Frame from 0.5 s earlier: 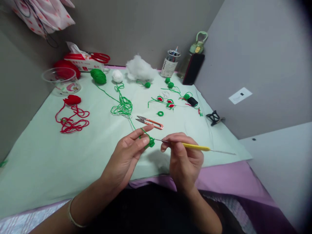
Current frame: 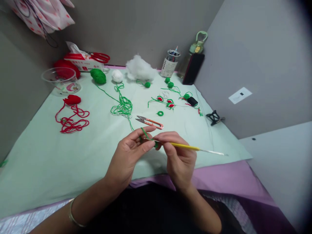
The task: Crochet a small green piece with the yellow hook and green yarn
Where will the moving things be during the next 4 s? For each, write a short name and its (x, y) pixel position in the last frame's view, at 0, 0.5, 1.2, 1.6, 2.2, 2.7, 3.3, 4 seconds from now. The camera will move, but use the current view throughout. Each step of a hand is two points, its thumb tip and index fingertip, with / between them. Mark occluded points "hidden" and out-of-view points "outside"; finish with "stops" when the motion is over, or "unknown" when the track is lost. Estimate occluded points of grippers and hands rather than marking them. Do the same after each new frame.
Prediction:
yellow-handled crochet hook: (186, 147) (193, 140) (190, 144) (173, 164) (184, 152) (186, 136) (194, 167) (196, 146)
right hand: (163, 143)/(157, 139) (177, 136)/(171, 136) (171, 138)/(165, 136) (158, 144)/(152, 139) (162, 142)/(157, 137) (173, 135)/(166, 135) (169, 154)/(161, 147) (176, 142)/(167, 139)

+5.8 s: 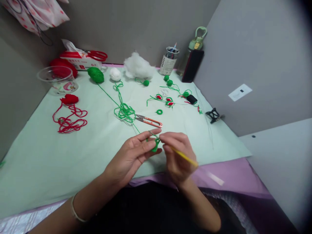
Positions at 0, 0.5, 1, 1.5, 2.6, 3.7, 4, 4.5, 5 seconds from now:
yellow-handled crochet hook: (185, 157) (172, 168) (188, 134) (195, 138) (171, 169) (197, 138) (173, 164) (185, 146) (184, 144)
small green crochet piece: (156, 146) (155, 149) (157, 142) (154, 143) (152, 137) (150, 141) (153, 142) (157, 143) (159, 142)
left hand: (157, 140)/(159, 128) (158, 141)/(156, 124) (157, 144)/(158, 127) (152, 142)/(156, 129) (156, 137)/(155, 125) (154, 137)/(156, 128) (159, 141)/(155, 122) (154, 137)/(156, 128) (158, 139)/(157, 129)
right hand: (164, 146)/(159, 139) (159, 146)/(153, 140) (175, 133)/(168, 134) (178, 138)/(168, 138) (158, 148)/(151, 141) (180, 135)/(172, 135) (159, 144)/(154, 138) (168, 139)/(164, 134) (166, 137)/(162, 132)

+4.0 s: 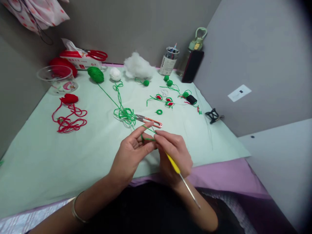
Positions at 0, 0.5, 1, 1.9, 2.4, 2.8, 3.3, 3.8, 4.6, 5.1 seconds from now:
yellow-handled crochet hook: (174, 164) (185, 146) (184, 144) (186, 138) (186, 129) (198, 144) (200, 148) (172, 172) (187, 150) (194, 138)
left hand: (159, 141)/(155, 122) (155, 137)/(156, 128) (158, 139)/(158, 129) (158, 139)/(159, 124) (158, 142)/(160, 127) (155, 142)/(156, 126) (154, 138)/(156, 125) (158, 138)/(157, 125) (157, 140)/(154, 124) (153, 137)/(156, 126)
right hand: (159, 144)/(154, 138) (168, 139)/(164, 134) (166, 137)/(162, 132) (171, 135)/(165, 132) (179, 129)/(169, 134) (176, 142)/(165, 140) (178, 144)/(167, 141) (159, 150)/(153, 142) (164, 145)/(157, 141) (178, 136)/(171, 137)

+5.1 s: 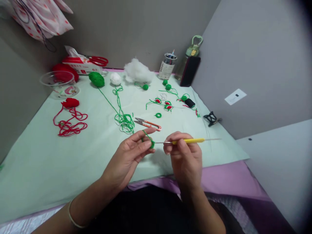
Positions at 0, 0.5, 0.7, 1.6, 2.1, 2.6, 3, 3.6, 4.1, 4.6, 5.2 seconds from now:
yellow-handled crochet hook: (191, 141) (188, 151) (187, 145) (193, 147) (192, 141) (196, 159) (199, 167) (197, 163) (195, 161) (198, 147) (185, 143)
small green crochet piece: (152, 144) (160, 145) (159, 144) (154, 147) (154, 147) (153, 147) (152, 147) (152, 146) (153, 144) (151, 142) (154, 146)
left hand: (153, 140)/(155, 129) (159, 146)/(155, 126) (158, 144)/(155, 125) (153, 144)/(152, 125) (152, 143)/(151, 127) (151, 143)/(150, 128) (150, 142)/(146, 123) (150, 141)/(148, 126) (152, 143)/(145, 122) (149, 139)/(149, 126) (154, 144)/(155, 136)
right hand: (177, 139)/(169, 140) (167, 143)/(164, 139) (169, 140)/(167, 137) (174, 146)/(165, 143) (178, 140)/(168, 141) (173, 153)/(163, 148) (172, 157)/(161, 152) (170, 154)/(160, 150) (167, 152)/(159, 147) (179, 144)/(170, 142) (169, 142)/(164, 139)

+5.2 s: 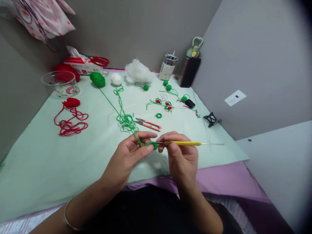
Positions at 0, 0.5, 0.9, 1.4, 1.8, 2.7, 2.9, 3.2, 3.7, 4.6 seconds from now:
yellow-handled crochet hook: (186, 143) (188, 149) (187, 150) (188, 150) (180, 154) (168, 149) (172, 152) (166, 167) (164, 160) (186, 158)
small green crochet piece: (155, 146) (149, 145) (150, 146) (154, 145) (145, 146) (129, 145) (132, 143) (139, 143) (142, 145) (143, 148)
left hand: (155, 144)/(156, 136) (151, 138)/(150, 137) (152, 137)/(154, 137) (154, 140)/(155, 138) (144, 140)/(150, 134) (130, 141)/(128, 120) (132, 141)/(127, 118) (138, 140)/(134, 121) (142, 143)/(139, 124) (142, 144)/(142, 125)
right hand: (170, 143)/(164, 139) (168, 144)/(164, 142) (170, 145)/(164, 142) (170, 144)/(164, 141) (161, 147)/(154, 144) (148, 142)/(137, 141) (152, 143)/(141, 141) (149, 147)/(139, 143) (145, 142)/(137, 137) (162, 149)/(149, 150)

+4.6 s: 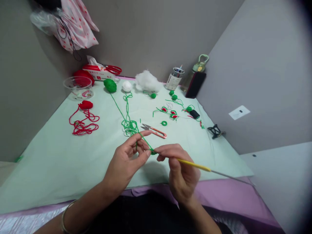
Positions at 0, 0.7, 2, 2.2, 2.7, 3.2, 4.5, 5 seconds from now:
yellow-handled crochet hook: (194, 165) (196, 171) (187, 155) (188, 155) (192, 156) (187, 164) (195, 151) (197, 151)
small green crochet piece: (153, 152) (155, 153) (158, 153) (157, 153) (156, 153) (160, 156) (160, 158) (160, 158)
left hand: (152, 148)/(152, 131) (153, 150)/(151, 134) (158, 151)/(158, 139) (158, 150)/(158, 139) (157, 149)/(155, 135) (159, 152)/(160, 142) (159, 155)/(157, 135) (158, 155)/(157, 136)
right hand: (172, 155)/(160, 154) (170, 161)/(161, 159) (169, 150)/(162, 148) (169, 150)/(163, 149) (174, 150)/(166, 150) (168, 155)/(161, 151) (180, 150)/(171, 154) (182, 150)/(172, 154)

